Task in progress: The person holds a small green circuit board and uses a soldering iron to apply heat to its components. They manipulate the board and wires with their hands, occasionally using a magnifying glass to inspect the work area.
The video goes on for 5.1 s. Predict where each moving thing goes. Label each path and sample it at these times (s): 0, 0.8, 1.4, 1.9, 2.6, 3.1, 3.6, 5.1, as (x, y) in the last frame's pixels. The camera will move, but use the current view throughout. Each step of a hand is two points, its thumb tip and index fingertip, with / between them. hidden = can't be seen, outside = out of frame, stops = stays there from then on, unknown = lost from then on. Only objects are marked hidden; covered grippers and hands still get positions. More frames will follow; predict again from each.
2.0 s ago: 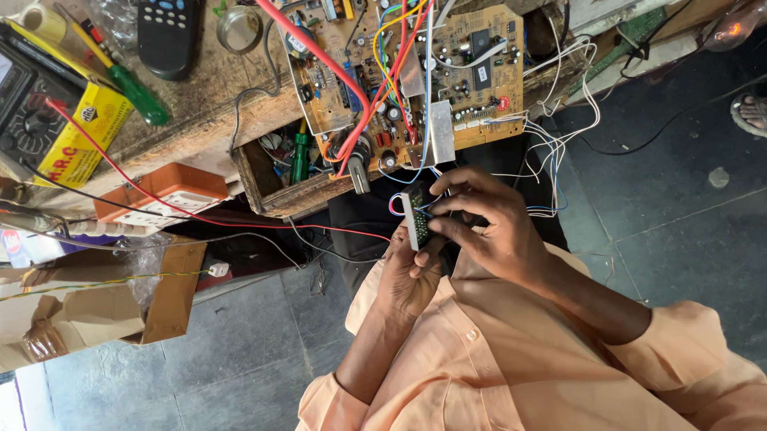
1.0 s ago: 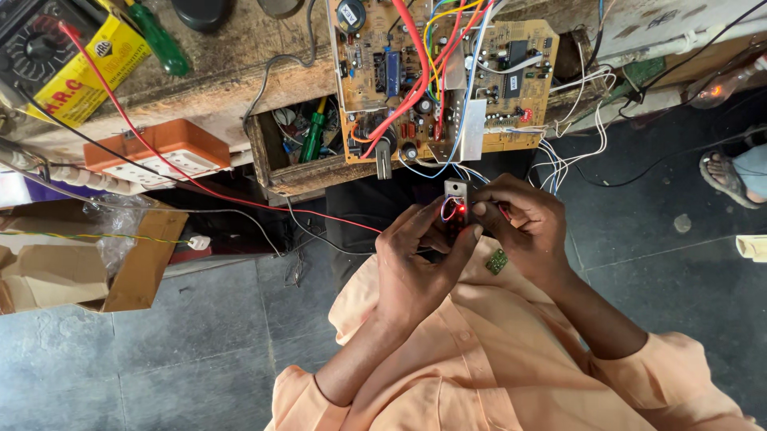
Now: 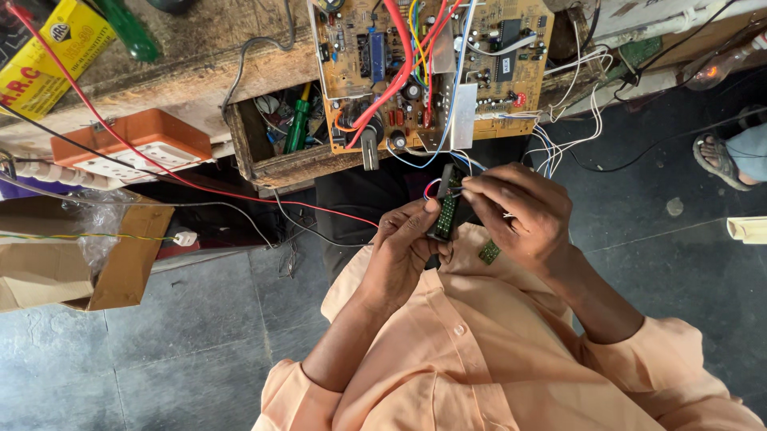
green circuit board module with grey faceplate and red LED: (446, 213) (443, 194) (449, 192) (446, 192) (442, 194) (434, 197) stops
left hand: (429, 203)/(444, 221) (455, 220)/(434, 204) (451, 232)/(447, 205) (444, 206)/(435, 197) (421, 198)/(423, 192) (410, 194)/(412, 186) stops
right hand: (467, 189)/(469, 177) (465, 201)/(468, 158) (471, 204)/(465, 179) (459, 214)/(468, 196) (448, 217)/(466, 176) (433, 216)/(433, 179) (428, 218)/(428, 184) (423, 215)/(423, 184)

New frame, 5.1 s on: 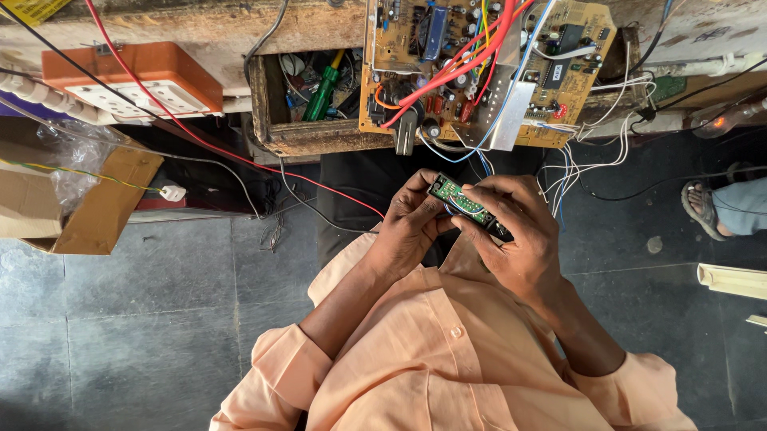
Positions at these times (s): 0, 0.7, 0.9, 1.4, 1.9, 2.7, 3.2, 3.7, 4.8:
green circuit board module with grey faceplate and red LED: (465, 205) (465, 204) (466, 203) (470, 188) (486, 193) (473, 201) (467, 195) (468, 189) (405, 214)
red and yellow RCA connector with wires: hidden hidden (503, 229) (503, 219) (503, 220) (504, 222) (511, 222) (509, 214) (520, 233)
left hand: (437, 194)/(444, 184) (439, 194)/(444, 186) (439, 193)/(445, 185) (453, 196)/(453, 190) (466, 205)/(464, 194) (461, 201)/(455, 191) (457, 205)/(458, 194) (451, 190)/(457, 180) (417, 205)/(425, 188)
right hand: (456, 219)/(468, 187) (457, 218)/(467, 187) (459, 217)/(471, 185) (468, 217)/(475, 183) (477, 218)/(484, 195) (472, 221)/(484, 189) (476, 221)/(491, 193) (481, 217)/(490, 190) outside

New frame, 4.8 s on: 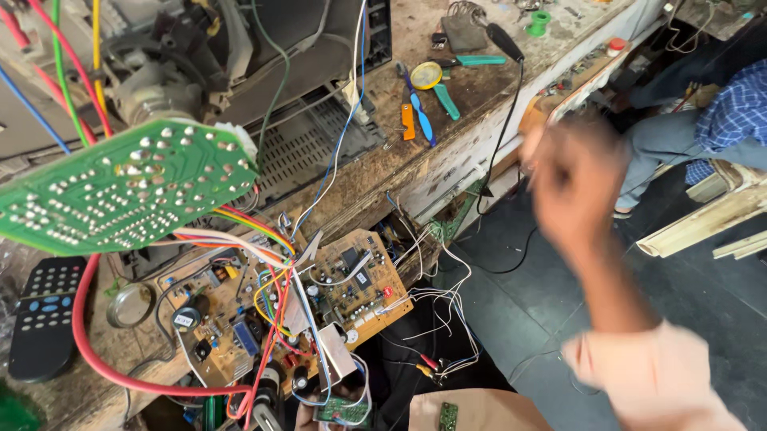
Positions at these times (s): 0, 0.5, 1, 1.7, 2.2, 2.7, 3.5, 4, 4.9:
green circuit board module with grey faceplate and red LED: (342, 411) (342, 410) (339, 414) (350, 404) (325, 397) (341, 386) (343, 381) (330, 394) (343, 405)
soldering iron with black handle: (497, 36) (516, 15) (471, 57) (470, 194) (470, 284) (444, 343) (444, 317) (445, 321) (381, 319)
left hand: (344, 394)/(341, 376) (334, 402)/(333, 382) (331, 407)/(333, 384) (322, 399)/(332, 375) (308, 394)/(320, 382) (320, 390)/(326, 362) (315, 394)/(327, 362) (313, 383)/(323, 372) (327, 382)/(341, 387)
right hand: (531, 154)/(523, 148) (529, 18)/(529, 5) (506, 41)/(501, 57) (511, 43)/(510, 49) (518, 288)/(505, 289) (489, 324)/(478, 327) (474, 289)/(463, 303) (493, 292)/(476, 298) (412, 282)/(407, 279)

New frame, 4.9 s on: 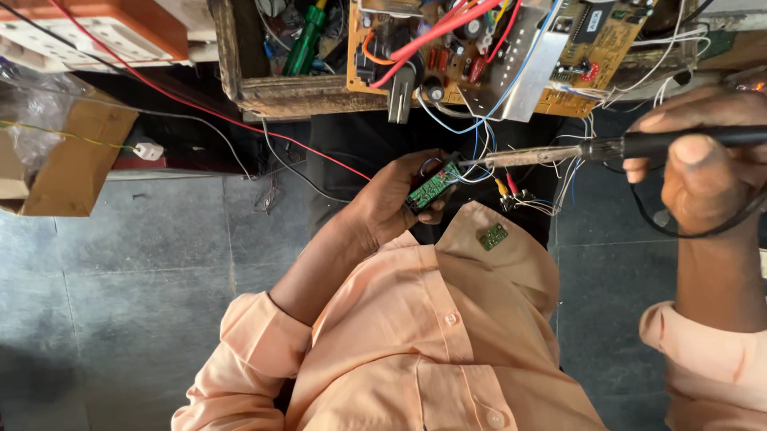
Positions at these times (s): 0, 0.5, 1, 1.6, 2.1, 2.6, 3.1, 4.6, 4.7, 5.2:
green circuit board module with grey faceplate and red LED: (433, 186) (402, 141) (408, 139) (410, 146) (410, 148) (409, 147) (409, 152) (410, 171) stops
soldering iron with black handle: (605, 148) (642, 203) (525, 211) (521, 204) (519, 201) (520, 199) (521, 199) (491, 180) (478, 175) (459, 175)
left hand: (435, 154)/(445, 169) (382, 138)/(382, 113) (387, 136)/(386, 104) (389, 143)/(389, 108) (386, 142)/(393, 108) (386, 142)/(394, 105) (387, 141)/(397, 110) (387, 133)/(398, 128) stops
right hand: (698, 141)/(669, 131) (681, 241)/(646, 214) (598, 250)/(595, 215) (582, 245)/(577, 207) (578, 243)/(570, 206) (580, 234)/(572, 201) (584, 231)/(575, 200) (466, 216)/(466, 171) (458, 206)/(458, 171) (440, 215)/(434, 206)

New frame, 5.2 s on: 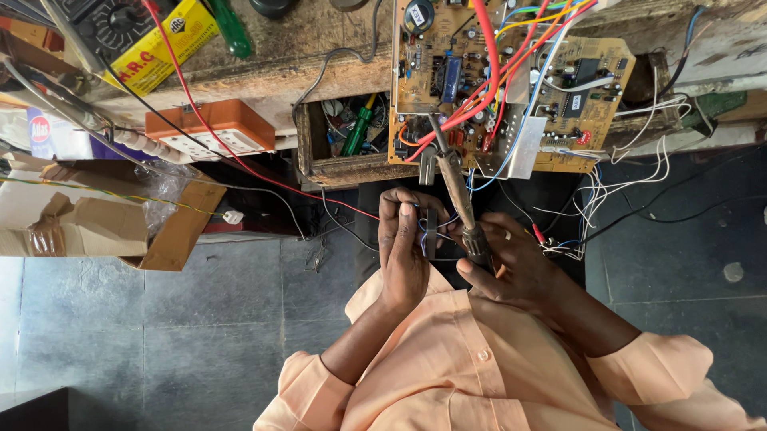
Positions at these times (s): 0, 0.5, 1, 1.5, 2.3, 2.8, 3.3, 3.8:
green circuit board module with grey faceplate and red LED: (430, 232) (416, 229) (440, 235) (460, 253) (484, 276) (463, 270) (495, 241) (501, 251)
soldering iron with black handle: (472, 233) (517, 236) (601, 227) (597, 242) (676, 226) outside outside (670, 214)
round yellow flux tin: hidden hidden hidden hidden outside outside outside (608, 240)
left hand: (406, 205)/(414, 202) (386, 206)/(407, 201) (464, 236)/(457, 225) (497, 240)/(496, 232) (519, 263)/(526, 253) (507, 261)/(503, 252) (536, 239)/(531, 230) (545, 244)/(540, 235)
right hand: (461, 269)/(453, 261) (499, 268)/(504, 240) (519, 242)/(560, 261) (528, 250)/(563, 277) (574, 269)/(674, 272) outside outside (560, 270)/(646, 255)

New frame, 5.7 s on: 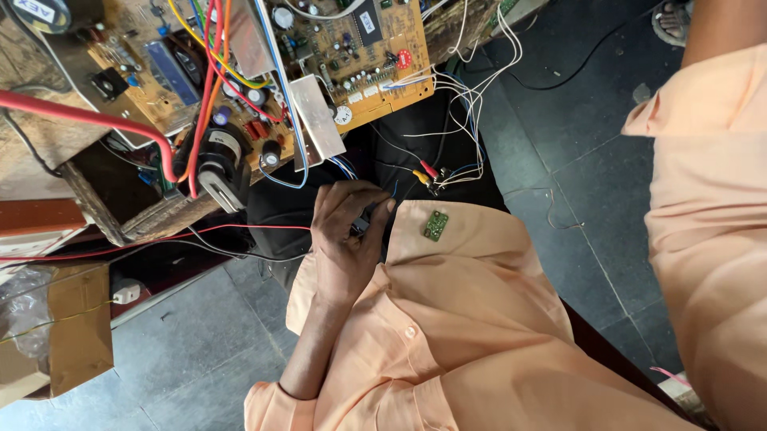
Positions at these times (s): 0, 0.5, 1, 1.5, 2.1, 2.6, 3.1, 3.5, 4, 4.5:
green circuit board module with grey faceplate and red LED: (361, 225) (355, 230) (360, 236) (358, 230) (369, 225) (365, 224) (370, 223) (374, 229) (385, 245) (396, 261)
soldering iron with black handle: hidden (518, 182) (463, 189) (475, 192) (476, 218) (448, 216) (461, 208) (533, 147) (487, 158) (494, 147)
tiny green circuit board: (435, 225) (435, 225) (439, 228) (432, 225) (403, 258) (386, 257) (397, 253) (440, 209) (427, 225) (422, 230)
left hand: (388, 204)/(383, 196) (388, 205)/(382, 197) (388, 209)/(384, 205) (311, 215)/(322, 207) (334, 228)/(334, 220) (327, 219)/(324, 209) (332, 216)/(331, 208) (372, 208)/(373, 202) (394, 214)/(393, 210) (399, 217)/(398, 214)

